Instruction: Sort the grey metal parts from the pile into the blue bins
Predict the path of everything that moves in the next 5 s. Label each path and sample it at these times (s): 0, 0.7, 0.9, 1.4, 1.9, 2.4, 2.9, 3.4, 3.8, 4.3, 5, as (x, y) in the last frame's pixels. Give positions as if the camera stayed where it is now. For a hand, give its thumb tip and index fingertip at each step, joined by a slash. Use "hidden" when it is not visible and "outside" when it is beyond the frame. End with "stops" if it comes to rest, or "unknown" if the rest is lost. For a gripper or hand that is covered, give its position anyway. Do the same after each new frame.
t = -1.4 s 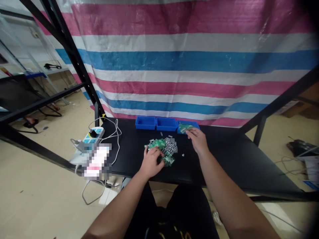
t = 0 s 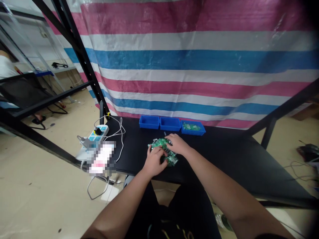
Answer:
small green plastic bag: (163, 142) (167, 140) (182, 135) (194, 135) (189, 132) (187, 138) (196, 126) (190, 129) hidden hidden hidden
small green plastic bag: hidden hidden hidden hidden hidden hidden hidden (162, 144) (162, 144) (162, 144) (178, 133)
right hand: (167, 144)/(164, 138) (168, 142)/(167, 139) (181, 137)/(183, 138) (195, 138)/(195, 137) (191, 141)/(191, 133) (191, 140)/(196, 136) (198, 129)/(200, 128) (184, 133)/(185, 129) (168, 145)/(166, 141) (163, 146)/(160, 142) (180, 135)/(181, 134)

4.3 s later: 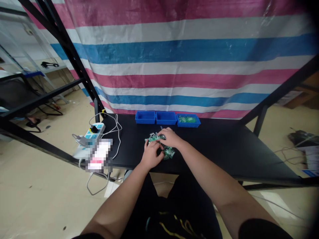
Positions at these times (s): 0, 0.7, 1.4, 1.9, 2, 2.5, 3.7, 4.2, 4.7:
small green plastic bag: (159, 137) (174, 126) (185, 130) (186, 122) (191, 116) (188, 120) hidden hidden hidden
small green plastic bag: hidden hidden hidden hidden hidden hidden (174, 127) (192, 132) (188, 134)
left hand: (162, 152)/(163, 150) (160, 151)/(161, 149) (159, 149)/(160, 148) (158, 148)/(159, 147) (158, 148)/(159, 147) (158, 148)/(159, 147) (156, 147)/(157, 146) stops
right hand: (159, 140)/(157, 136) (175, 128)/(177, 127) (188, 131)/(189, 130) (185, 125)/(188, 125) (190, 119)/(193, 119) (184, 126)/(188, 123) (177, 126)/(177, 123) (195, 131)/(196, 132) (193, 133)/(194, 134)

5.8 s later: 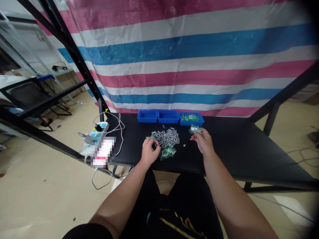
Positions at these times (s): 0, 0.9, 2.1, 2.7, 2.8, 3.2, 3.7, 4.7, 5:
small green plastic bag: (195, 130) (191, 122) hidden hidden hidden hidden hidden hidden hidden
small green plastic bag: hidden (153, 137) (150, 136) (191, 122) (190, 125) (190, 128) (191, 129) (189, 118) hidden
left hand: (157, 146)/(158, 146) (157, 146)/(158, 145) (148, 141)/(147, 140) stops
right hand: (193, 131)/(196, 130) (190, 124)/(194, 121) (152, 137)/(150, 136) (191, 124)/(198, 124) (192, 127)/(201, 126) (191, 130)/(196, 128) (193, 130)/(198, 130) (191, 120)/(191, 119) (173, 138)/(173, 138)

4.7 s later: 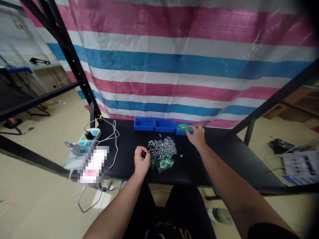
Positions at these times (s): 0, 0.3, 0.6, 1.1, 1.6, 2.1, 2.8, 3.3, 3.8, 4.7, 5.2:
small green plastic bag: (169, 162) (169, 162) (168, 161) (172, 161) (171, 154) (189, 139) (189, 141) (186, 140) (194, 126) (185, 127) hidden
right hand: (187, 130)/(187, 128) (171, 148)/(171, 148) (169, 159)/(169, 156) (172, 164)/(171, 159) (173, 157)/(174, 156) (188, 139)/(189, 141) (192, 141)/(191, 140) (187, 143)/(189, 139) (195, 127)/(198, 123) (181, 132)/(182, 128) (153, 174)/(150, 163)

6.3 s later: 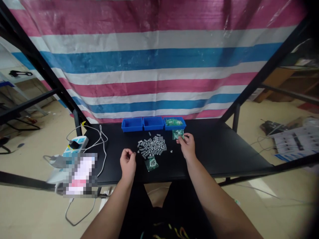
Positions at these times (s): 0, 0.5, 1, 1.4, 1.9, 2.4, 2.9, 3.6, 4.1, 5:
small green plastic bag: (177, 134) (177, 135) (173, 135) (183, 114) (176, 122) stops
small green plastic bag: (152, 163) (152, 163) (152, 163) (152, 163) (152, 163) (152, 163) (151, 173) (180, 134) (177, 136) (182, 112)
right hand: (179, 136)/(182, 134) (179, 136)/(179, 135) (176, 134)/(177, 134) (183, 115)/(186, 116) (178, 123)/(178, 119) (160, 148)/(158, 145) (156, 183)/(152, 177) (180, 139)/(183, 137) (179, 139)/(181, 135) (184, 114)/(184, 114)

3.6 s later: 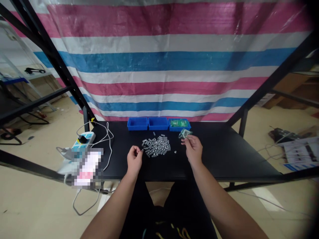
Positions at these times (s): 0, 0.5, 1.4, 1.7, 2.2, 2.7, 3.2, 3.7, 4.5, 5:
small green plastic bag: (185, 135) (181, 137) (188, 113) (181, 123) stops
blue plastic bin: (138, 124) (138, 124) (138, 124) (138, 124) (138, 124) (138, 123) (136, 126) (136, 133) (137, 136) (138, 135)
blue plastic bin: (159, 123) (159, 123) (159, 123) (159, 123) (159, 123) (158, 123) (158, 127) (159, 134) (162, 137) (162, 137)
left hand: (142, 151)/(139, 153) (142, 150)/(139, 153) (144, 151)/(141, 153) (143, 151)/(142, 153) (144, 152)/(143, 153) (147, 135)/(147, 129) (148, 133)/(150, 127) (149, 142)/(153, 135) (148, 147)/(149, 139) (154, 142)/(154, 138)
right hand: (185, 139)/(187, 138) (183, 140)/(185, 136) (190, 116)/(190, 116) (180, 125)/(183, 123) (174, 130)/(174, 125) (165, 129)/(160, 125) (164, 133)/(158, 131) (167, 139)/(161, 139) (179, 154)/(179, 147) (173, 156)/(173, 147)

